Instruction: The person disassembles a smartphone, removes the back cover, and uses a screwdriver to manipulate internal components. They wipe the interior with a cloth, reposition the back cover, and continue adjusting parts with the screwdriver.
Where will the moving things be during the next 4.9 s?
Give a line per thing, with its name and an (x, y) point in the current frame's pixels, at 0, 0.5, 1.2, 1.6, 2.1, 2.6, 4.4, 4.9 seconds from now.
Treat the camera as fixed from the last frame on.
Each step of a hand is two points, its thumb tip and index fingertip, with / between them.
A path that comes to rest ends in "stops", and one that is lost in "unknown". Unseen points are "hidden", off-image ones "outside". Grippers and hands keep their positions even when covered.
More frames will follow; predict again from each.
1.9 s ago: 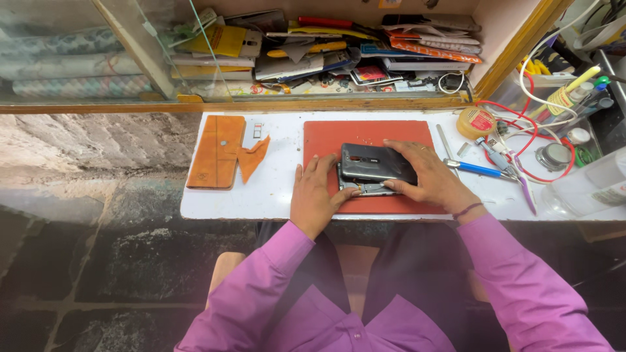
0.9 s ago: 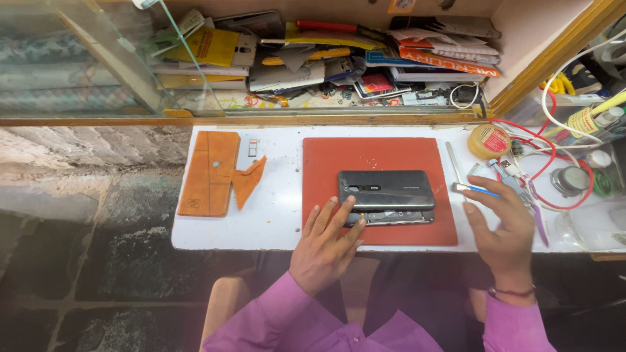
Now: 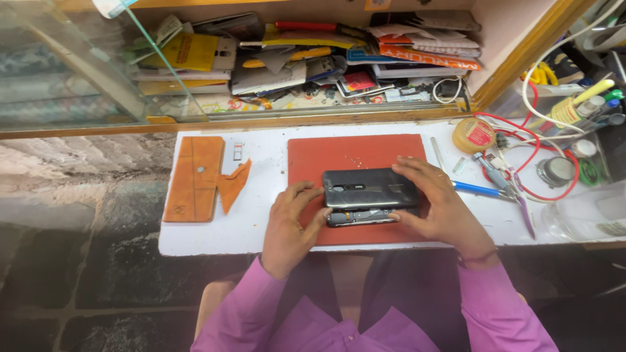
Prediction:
gray precision screwdriver: (494, 174) (494, 174) (490, 167) (484, 152) (432, 172) (430, 185) (365, 202) (379, 213)
left hand: (326, 211)/(320, 191) (238, 195)/(234, 187) (277, 200)/(276, 191) (323, 166)/(322, 161) (352, 158)/(344, 155) (327, 163)/(322, 161) (364, 211)/(367, 197) (379, 227)/(386, 211)
right hand: (394, 213)/(397, 167) (527, 192)/(534, 183) (488, 174)/(491, 157) (485, 152)/(488, 148) (450, 175)/(448, 168) (454, 189)/(452, 180) outside (391, 231)/(392, 205)

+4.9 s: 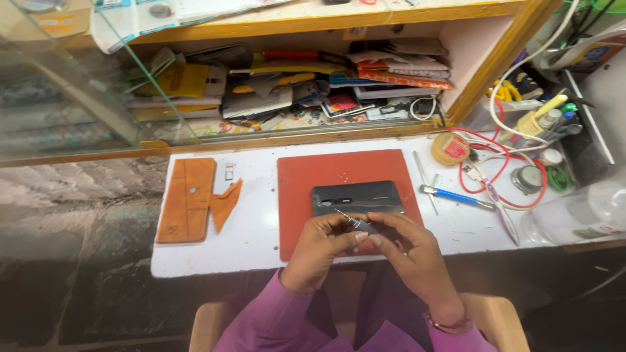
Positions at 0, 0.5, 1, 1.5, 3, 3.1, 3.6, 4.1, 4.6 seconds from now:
gray precision screwdriver: (361, 224) (374, 228) (382, 226) (380, 226) (381, 228) (379, 229) (381, 220) (385, 218) (360, 226)
left hand: (361, 236)/(367, 222) (341, 214)/(338, 195) (345, 218)/(340, 189) (344, 220)/(343, 181) (342, 224)/(358, 194) (339, 221)/(361, 194) (348, 228)/(361, 189) (318, 241)/(317, 232) (330, 245)/(327, 228)
right hand: (373, 240)/(372, 216) (381, 241)/(382, 224) (390, 238)/(390, 221) (389, 235)/(386, 219) (374, 228)/(380, 218) (374, 231)/(381, 224) (389, 221)/(396, 217) (397, 216)/(404, 208) (358, 235)/(363, 226)

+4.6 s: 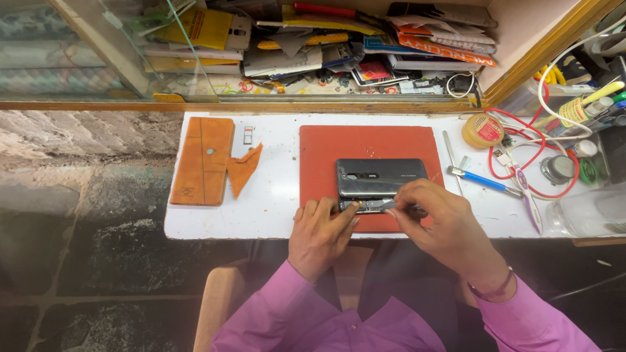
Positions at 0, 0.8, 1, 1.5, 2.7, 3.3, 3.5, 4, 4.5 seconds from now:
gray precision screwdriver: (397, 204) (390, 204) (386, 205) (374, 201) (373, 203) hidden hidden hidden hidden
left hand: (357, 221)/(356, 203) (356, 222)/(356, 204) (356, 221)/(356, 203) (357, 219)/(356, 202) (357, 221)/(357, 206) (368, 207)/(351, 174) (360, 209)/(335, 159) (362, 208)/(348, 146) (371, 213)/(364, 177)
right hand: (394, 214)/(401, 204) (386, 212)/(392, 205) (379, 213)/(388, 204) (374, 218)/(362, 190) (374, 218)/(359, 191) (365, 205)/(362, 174) (363, 209)/(362, 173) (365, 214)/(361, 174) (370, 219)/(360, 178)

